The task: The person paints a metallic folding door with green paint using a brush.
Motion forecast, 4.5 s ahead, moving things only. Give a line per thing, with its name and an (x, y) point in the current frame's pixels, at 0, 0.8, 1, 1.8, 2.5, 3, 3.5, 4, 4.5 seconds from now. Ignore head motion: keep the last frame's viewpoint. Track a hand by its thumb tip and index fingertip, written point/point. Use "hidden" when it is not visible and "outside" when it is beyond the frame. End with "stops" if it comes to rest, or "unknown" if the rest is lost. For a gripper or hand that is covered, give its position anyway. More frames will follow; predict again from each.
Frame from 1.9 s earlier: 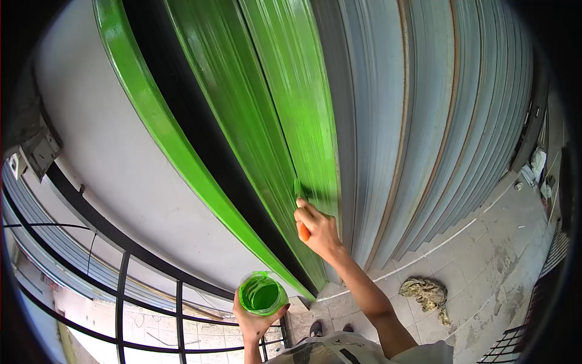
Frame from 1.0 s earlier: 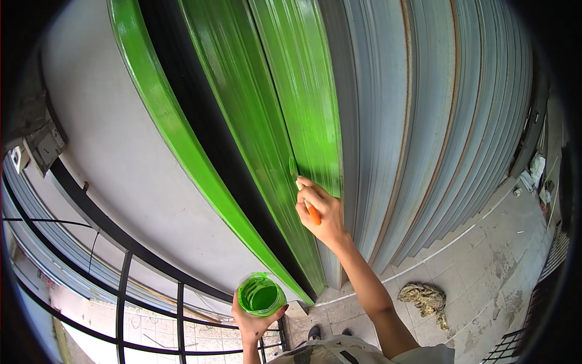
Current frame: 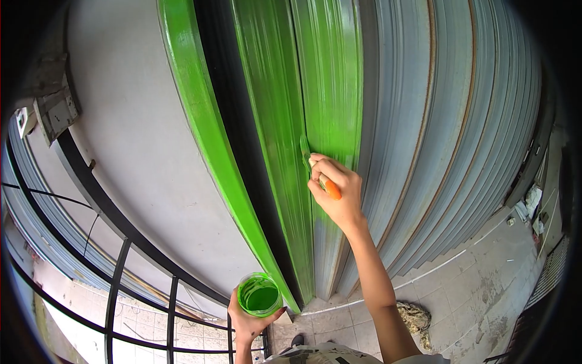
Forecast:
paintbrush with orange-tipped wooden handle: (317, 169) (329, 138) (326, 130) (331, 92) (334, 66) (320, 33) outside outside (319, 139)
left hand: (282, 308)/(253, 286) (282, 306)/(250, 281) (282, 306)/(250, 283) (280, 303)/(249, 282) (278, 304)/(247, 283) (276, 307)/(245, 285) (271, 307)/(241, 283) (273, 305)/(242, 281) (278, 309)/(249, 285)
right hand: (315, 174)/(322, 173) (322, 140)/(326, 140) (319, 132)/(326, 132) (325, 97)/(330, 95) (323, 72)/(330, 69) (313, 37)/(319, 34) (301, 2)/outside outside (315, 145)/(321, 147)

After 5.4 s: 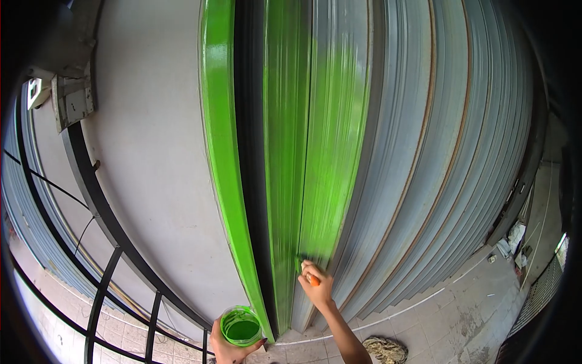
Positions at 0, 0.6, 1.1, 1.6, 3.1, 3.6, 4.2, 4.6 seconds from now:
paintbrush with orange-tipped wooden handle: (307, 270) (357, 105) (328, 51) (309, 61) (262, 333) (282, 303) (332, 204) (319, 27)
plastic cup of green paint: (241, 327) (246, 309) (266, 303) (273, 299) (269, 304) (268, 303) (272, 296) (281, 298)
left hand: (264, 338)/(237, 315) (264, 325)/(241, 296) (274, 324)/(263, 290) (281, 320)/(272, 285) (273, 315)/(269, 290) (275, 314)/(261, 280) (281, 319)/(265, 278) (286, 320)/(277, 283)
right hand: (301, 274)/(307, 274) (348, 97)/(356, 90) (326, 58)/(322, 54) (326, 70)/(308, 69) (278, 342)/(259, 331) (269, 313)/(277, 300) (332, 193)/(334, 190) (321, 34)/(314, 25)

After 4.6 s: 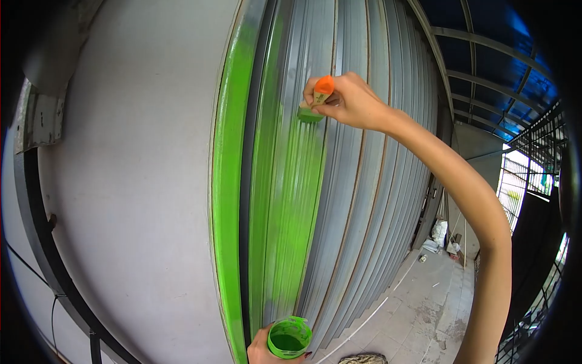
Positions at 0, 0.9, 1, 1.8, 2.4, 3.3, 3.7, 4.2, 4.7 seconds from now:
paintbrush with orange-tipped wooden handle: (316, 102) (325, 123) (329, 77) (319, 116) (328, 89) (283, 145) (306, 20) (285, 102) (298, 225)
plastic cup of green paint: (289, 338) (300, 333) (302, 334) (307, 339) (307, 337) (290, 335) (289, 333) (284, 340) (279, 354)
left hand: (304, 353)/(279, 327) (315, 349)/(289, 322) (316, 350)/(291, 323) (320, 355)/(295, 326) (318, 358)/(294, 326) (304, 354)/(281, 328) (303, 350)/(280, 326) (301, 357)/(275, 331) outside/(269, 345)
right hand: (315, 108)/(314, 100) (338, 124)/(330, 126) (338, 93)/(329, 93) (335, 121)/(318, 119) (338, 96)/(328, 94) (300, 144)/(288, 149) (314, 24)/(301, 20) (298, 112)/(282, 112) (310, 229)/(299, 233)

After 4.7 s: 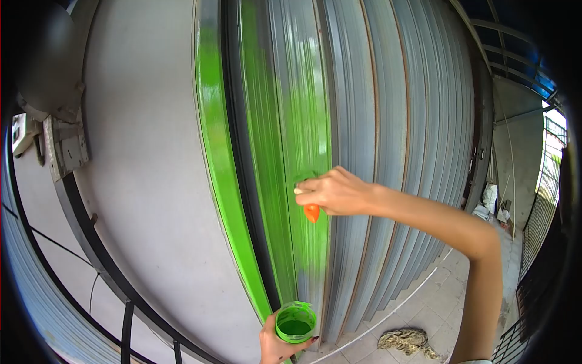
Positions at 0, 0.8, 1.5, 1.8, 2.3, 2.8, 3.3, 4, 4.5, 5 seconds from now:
paintbrush with orange-tipped wooden handle: (307, 194) (453, 303) (429, 347) (422, 351) (417, 340) (418, 338) (375, 337) (321, 299) (324, 282) (324, 298)
plastic cup of green paint: (296, 323) (369, 334) (381, 344) (380, 344) (379, 341) (376, 337) (338, 330) (295, 331) stops
left hand: (313, 337)/(288, 314) (371, 337)/(360, 322) (384, 350)/(381, 333) (382, 349)/(381, 333) (386, 344)/(384, 327) (387, 345)/(364, 328) (351, 343)/(326, 319) (310, 342)/(288, 319) stops
right hand: (321, 197)/(307, 201) (449, 313)/(459, 303) (430, 345)/(431, 347) (424, 349)/(424, 351) (420, 342)/(420, 342) (419, 341)/(419, 341) (377, 345)/(375, 341) (318, 306)/(320, 308) (321, 289)/(323, 292) (323, 303)/(324, 304)

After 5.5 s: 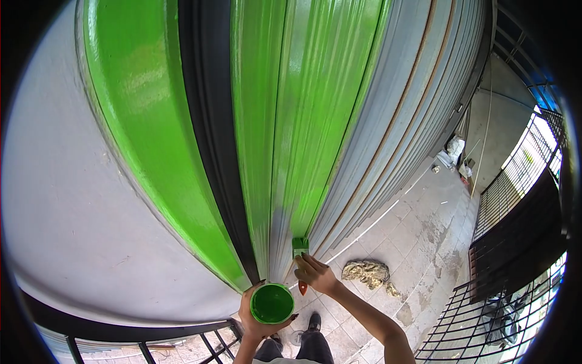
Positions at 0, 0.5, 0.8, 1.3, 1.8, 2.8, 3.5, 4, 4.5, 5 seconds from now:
paintbrush with orange-tipped wooden handle: (301, 261) (304, 248) (293, 246) (287, 264) (285, 233) (278, 252) (279, 261) (330, 198) (317, 250) (394, 184)
plastic cup of green paint: (272, 304) (272, 307) (267, 307) (261, 311) (263, 312) (256, 312) (252, 313) (257, 311) (254, 306) (266, 309)
left hand: (294, 316)/(263, 286) (295, 318)/(263, 289) (292, 317)/(259, 290) (287, 320)/(254, 293) (288, 321)/(254, 293) (280, 320)/(245, 293) (279, 322)/(243, 297) (285, 322)/(247, 292) (282, 319)/(243, 288) (293, 321)/(255, 291)
right hand: (301, 272)/(303, 273) (302, 255)/(306, 258) (293, 251)/(297, 254) (286, 271)/(288, 271) (279, 234)/(286, 238) (276, 263)/(277, 263) (277, 271)/(278, 272) (327, 200)/(332, 207) (315, 258)/(316, 259) (383, 175)/(396, 180)

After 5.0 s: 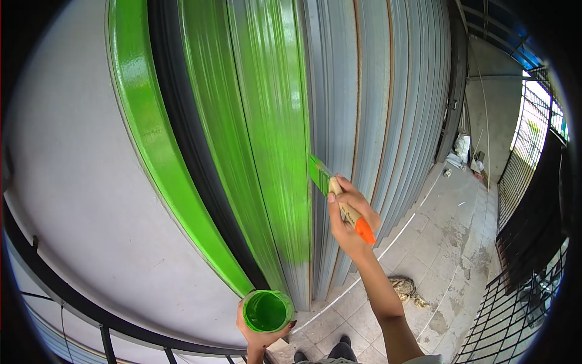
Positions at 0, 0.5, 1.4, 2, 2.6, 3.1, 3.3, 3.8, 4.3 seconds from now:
paintbrush with orange-tipped wooden handle: (338, 197) (331, 211) (330, 219) (327, 224) (332, 231) (325, 234) (322, 243) (340, 162) (342, 200)
right hand: (330, 193)/(337, 195) (326, 209)/(331, 214) (326, 216)/(330, 220) (320, 225)/(325, 228) (326, 228)/(329, 232) (320, 233)/(324, 235) (317, 244)/(323, 248) (333, 157)/(337, 162) (337, 205)/(335, 199)

